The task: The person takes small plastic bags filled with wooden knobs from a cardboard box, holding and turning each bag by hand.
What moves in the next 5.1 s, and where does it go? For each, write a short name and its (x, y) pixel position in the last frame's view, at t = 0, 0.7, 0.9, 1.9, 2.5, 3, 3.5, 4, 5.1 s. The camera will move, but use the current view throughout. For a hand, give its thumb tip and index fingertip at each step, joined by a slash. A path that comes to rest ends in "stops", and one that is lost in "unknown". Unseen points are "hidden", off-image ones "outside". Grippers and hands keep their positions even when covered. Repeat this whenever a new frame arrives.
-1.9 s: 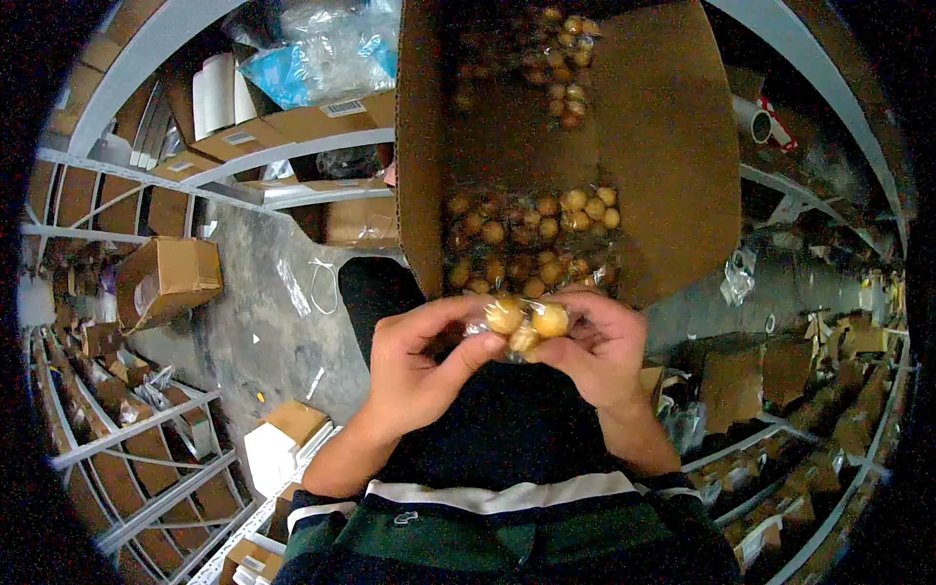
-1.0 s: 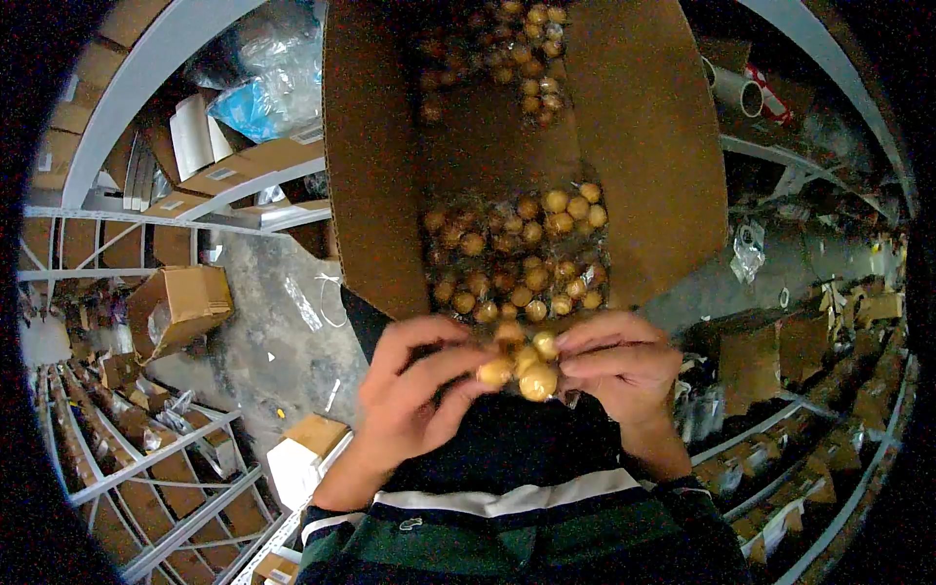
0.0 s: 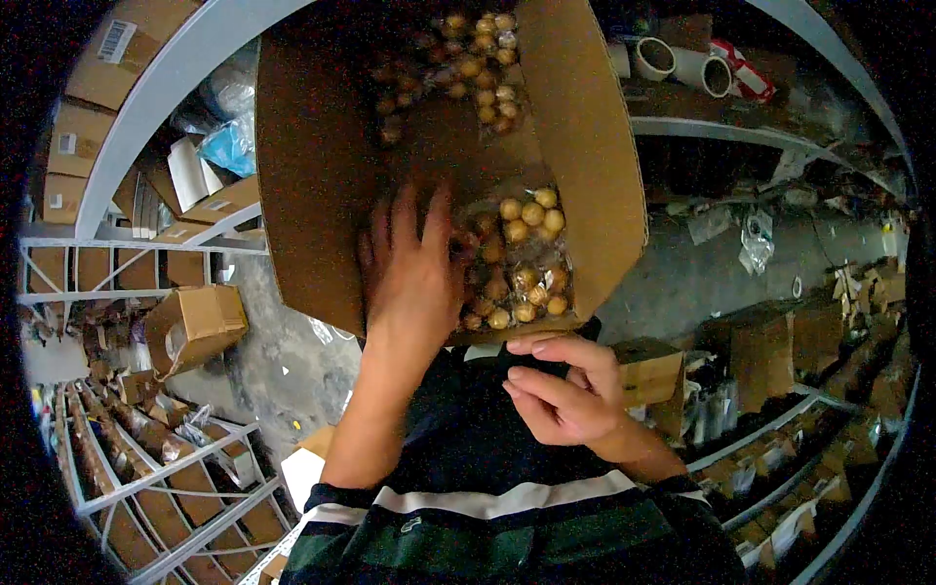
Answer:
clear bag of wooden knobs: (497, 108) (497, 108) (486, 95) (481, 231) (503, 307) (488, 317) (458, 351) (460, 371) (457, 386)
left hand: (442, 258)/(438, 204) (448, 381)/(465, 337) (433, 417)/(449, 390) (412, 429)/(375, 369) (458, 344)/(444, 293) (439, 354)/(427, 314) (410, 392)/(412, 362) (426, 411)/(422, 381) (447, 422)/(441, 394)
right hand: (512, 384)/(517, 373) (471, 239)/(462, 205) (446, 152)/(450, 125) (466, 282)/(506, 206) (516, 339)/(522, 303) (525, 336)/(535, 283) (453, 414)/(452, 350) (445, 406)/(454, 366) (469, 380)/(470, 373)

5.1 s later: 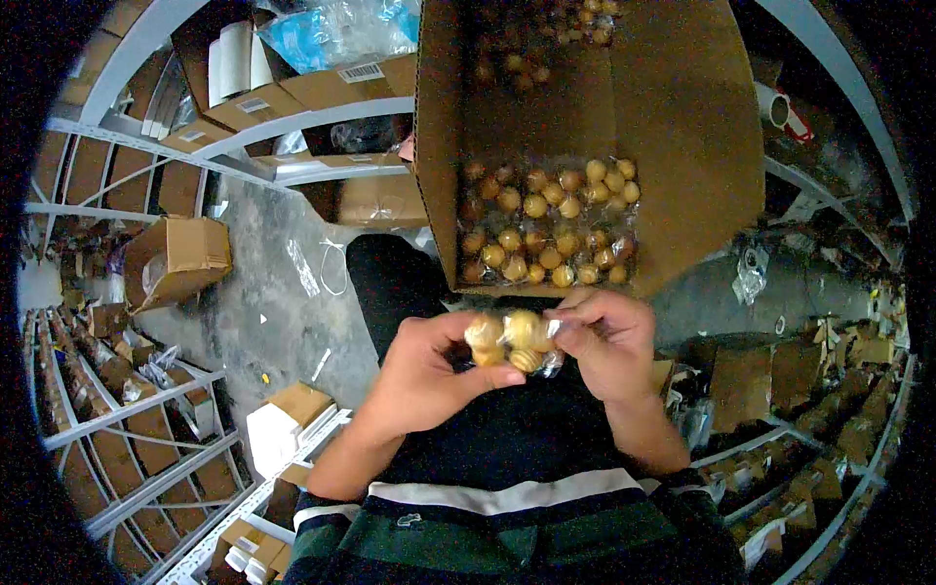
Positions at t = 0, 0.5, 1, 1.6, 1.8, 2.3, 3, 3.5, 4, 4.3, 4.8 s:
clear bag of wooden knobs: (512, 341) (502, 337) (506, 333) (522, 323) (523, 329) (518, 326) (525, 335) (514, 336) (519, 337) (505, 322) (510, 344)
left hand: (519, 374)/(513, 342) (521, 354)/(502, 335) (533, 367)/(511, 328) (527, 337)/(512, 305) (519, 338)/(509, 308) (503, 319)/(503, 289) (498, 321)/(504, 293) (506, 337)/(498, 295) (501, 346)/(491, 309) (489, 329)/(481, 295) (500, 352)/(499, 319)
right hand: (552, 328)/(553, 320) (543, 345)/(546, 329) (545, 331)/(548, 319) (552, 334)/(559, 318) (549, 345)/(555, 327) (537, 344)/(557, 329) (550, 345)/(564, 331) (534, 357)/(540, 336) (537, 344)/(534, 303) (524, 350)/(528, 308) (520, 368)/(535, 352)

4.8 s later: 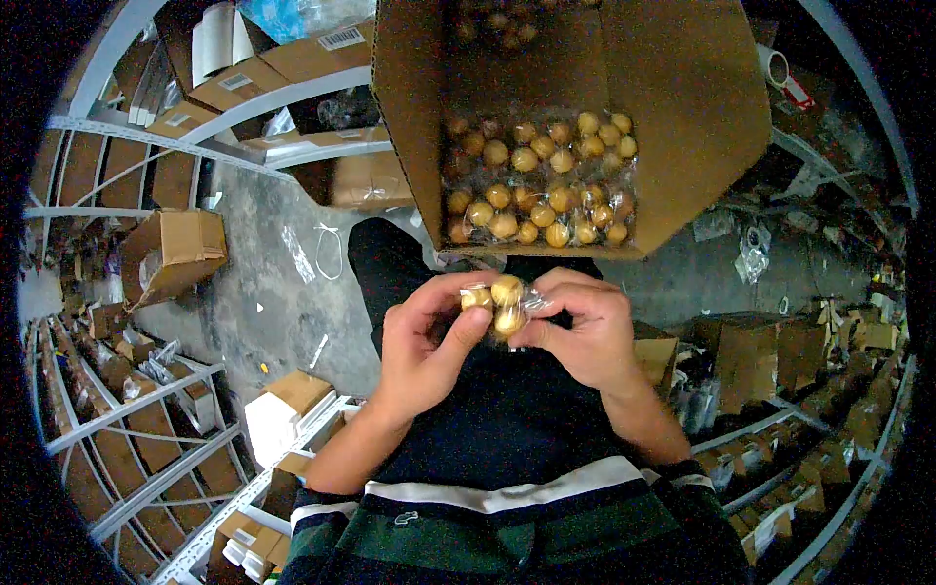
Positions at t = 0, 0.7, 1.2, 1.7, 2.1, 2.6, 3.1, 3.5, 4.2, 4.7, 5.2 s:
clear bag of wooden knobs: (500, 306) (500, 322) (503, 329) (491, 311) (500, 305) (503, 303) (498, 305) (508, 298) (500, 299) (508, 287) (510, 316)
left hand: (489, 314)/(487, 279) (524, 362)/(505, 281) (518, 355)/(494, 282) (504, 336)/(467, 273) (497, 321)/(469, 266) (486, 313)/(481, 285) (469, 302)/(468, 291) (479, 305)/(478, 297) (480, 311)/(468, 308) (482, 322)/(479, 293) (474, 299)/(475, 289)
right hand: (513, 333)/(529, 315) (543, 343)/(551, 324) (530, 319)/(531, 319) (529, 305)/(529, 305) (527, 299)/(538, 295) (524, 322)/(528, 299) (508, 327)/(510, 296) (507, 320)/(514, 296) (521, 299)/(517, 302) (523, 319)/(523, 298) (541, 289)/(538, 285)

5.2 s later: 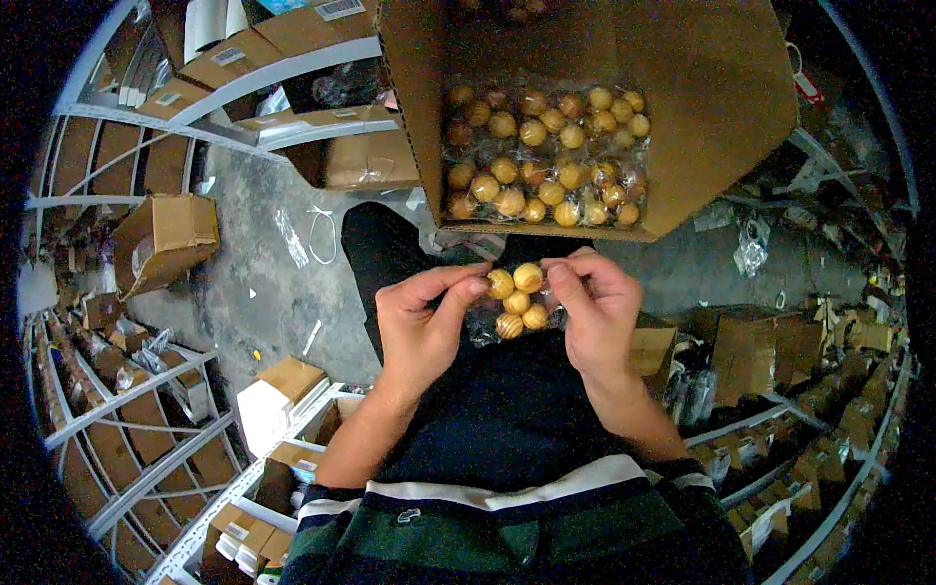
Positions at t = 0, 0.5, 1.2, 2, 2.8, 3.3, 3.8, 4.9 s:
clear bag of wooden knobs: (515, 300) (517, 287) (608, 287) (590, 259) (628, 159) (602, 140) hidden (633, 95)
clear bag of wooden knobs: hidden (523, 0) (523, 0) (523, 0) (523, 0) (523, 0) (523, 0) (658, 289)
left hand: (477, 281)/(478, 271) (482, 293)/(482, 288) (601, 265)/(603, 260) (568, 245)/(559, 231) (633, 194)/(644, 123) (622, 215)/(647, 166) (654, 181)/(666, 129) (676, 310)/(680, 251)
right hand: (549, 272)/(545, 268) (544, 297)/(550, 289) (624, 306)/(637, 298) (628, 303)/(630, 283) (662, 283)/(661, 272) (669, 264)/(667, 253) (670, 263)/(666, 256) (661, 347)/(686, 279)

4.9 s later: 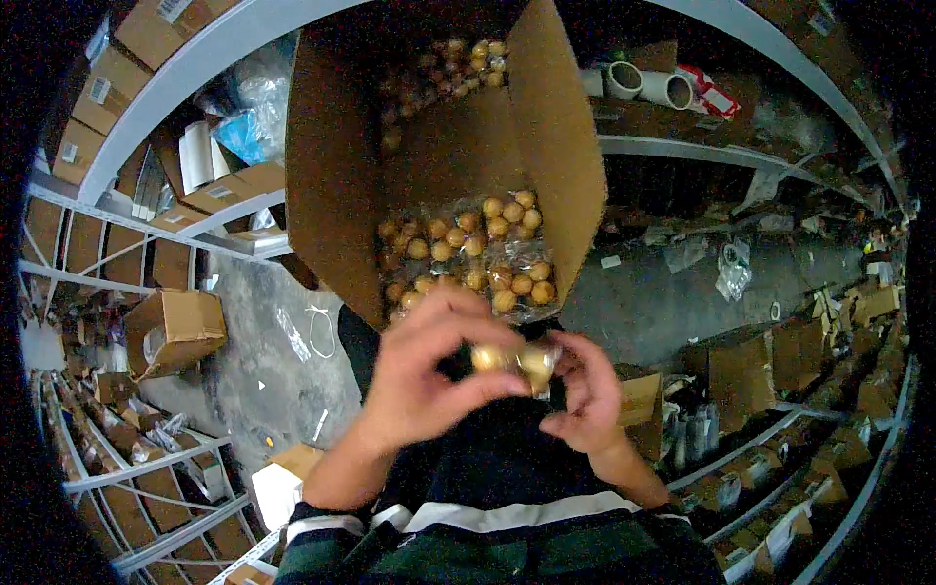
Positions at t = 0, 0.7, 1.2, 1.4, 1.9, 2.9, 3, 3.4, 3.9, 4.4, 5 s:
clear bag of wooden knobs: (456, 234) (453, 226) (500, 141) (502, 167) stops
clear bag of wooden knobs: (515, 363) (571, 366) (593, 351) (600, 355) (579, 351) (426, 379) (427, 381) (433, 384) (438, 382) (428, 380) (427, 372)
left hand: (518, 377)/(506, 337) (499, 262)/(482, 240) (455, 104)/(448, 96) (475, 148)/(469, 130) (497, 142)/(493, 125) (426, 389)/(423, 362) (421, 384)/(422, 358) (438, 404)/(427, 357) (430, 402)/(417, 358) (416, 372)/(415, 354) (382, 354)/(391, 353)
right hand: (540, 404)/(557, 348) (575, 371)/(593, 338) (598, 357)/(613, 327) (605, 363)/(622, 330) (587, 356)/(601, 327) (446, 376)/(449, 357) (452, 371)/(455, 356) (470, 360)/(473, 357) (476, 351)/(474, 352) (461, 371)/(455, 354) (456, 399)/(466, 385)

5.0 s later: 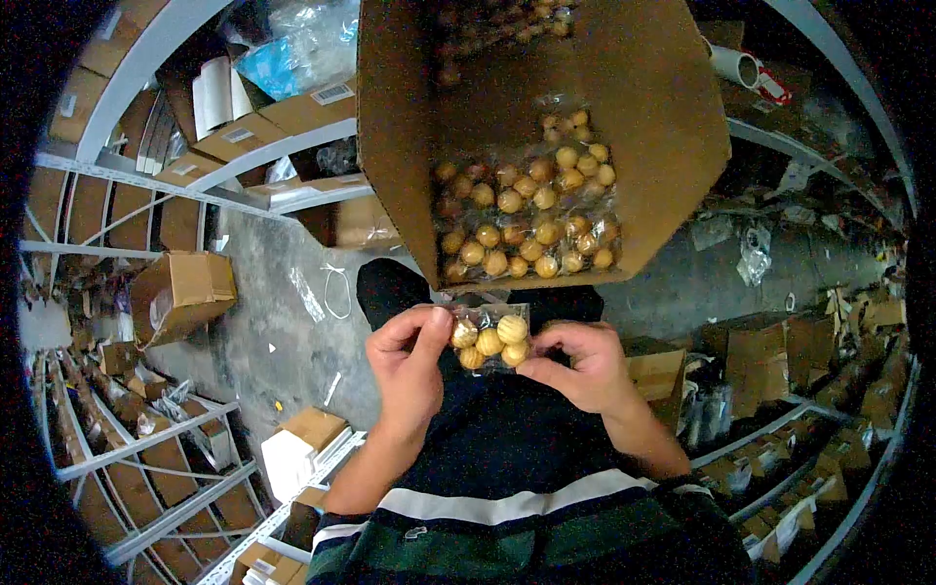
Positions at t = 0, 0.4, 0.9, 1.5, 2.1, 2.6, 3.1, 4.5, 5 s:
clear bag of wooden knobs: (490, 338) (521, 334) (582, 169) (507, 120) (515, 129) stops
clear bag of wooden knobs: (449, 63) (449, 63) (449, 63) (449, 63) (446, 41) (651, 265) (500, 345) (502, 350) (500, 325)
left hand: (441, 316)/(451, 315) (499, 320)/(496, 298) (568, 196)/(548, 144) (473, 109)/(474, 95) (472, 64)/(460, 48) (617, 317)/(602, 257) (486, 370)/(473, 319) (476, 360)/(474, 330) (457, 343)/(461, 334)
right hand: (521, 368)/(530, 353) (536, 362)/(542, 331) (605, 336)/(613, 295) (621, 347)/(621, 331) (618, 345)/(616, 334) (633, 339)/(617, 303) (508, 369)/(515, 328) (544, 331)/(539, 320) (536, 342)/(534, 332)

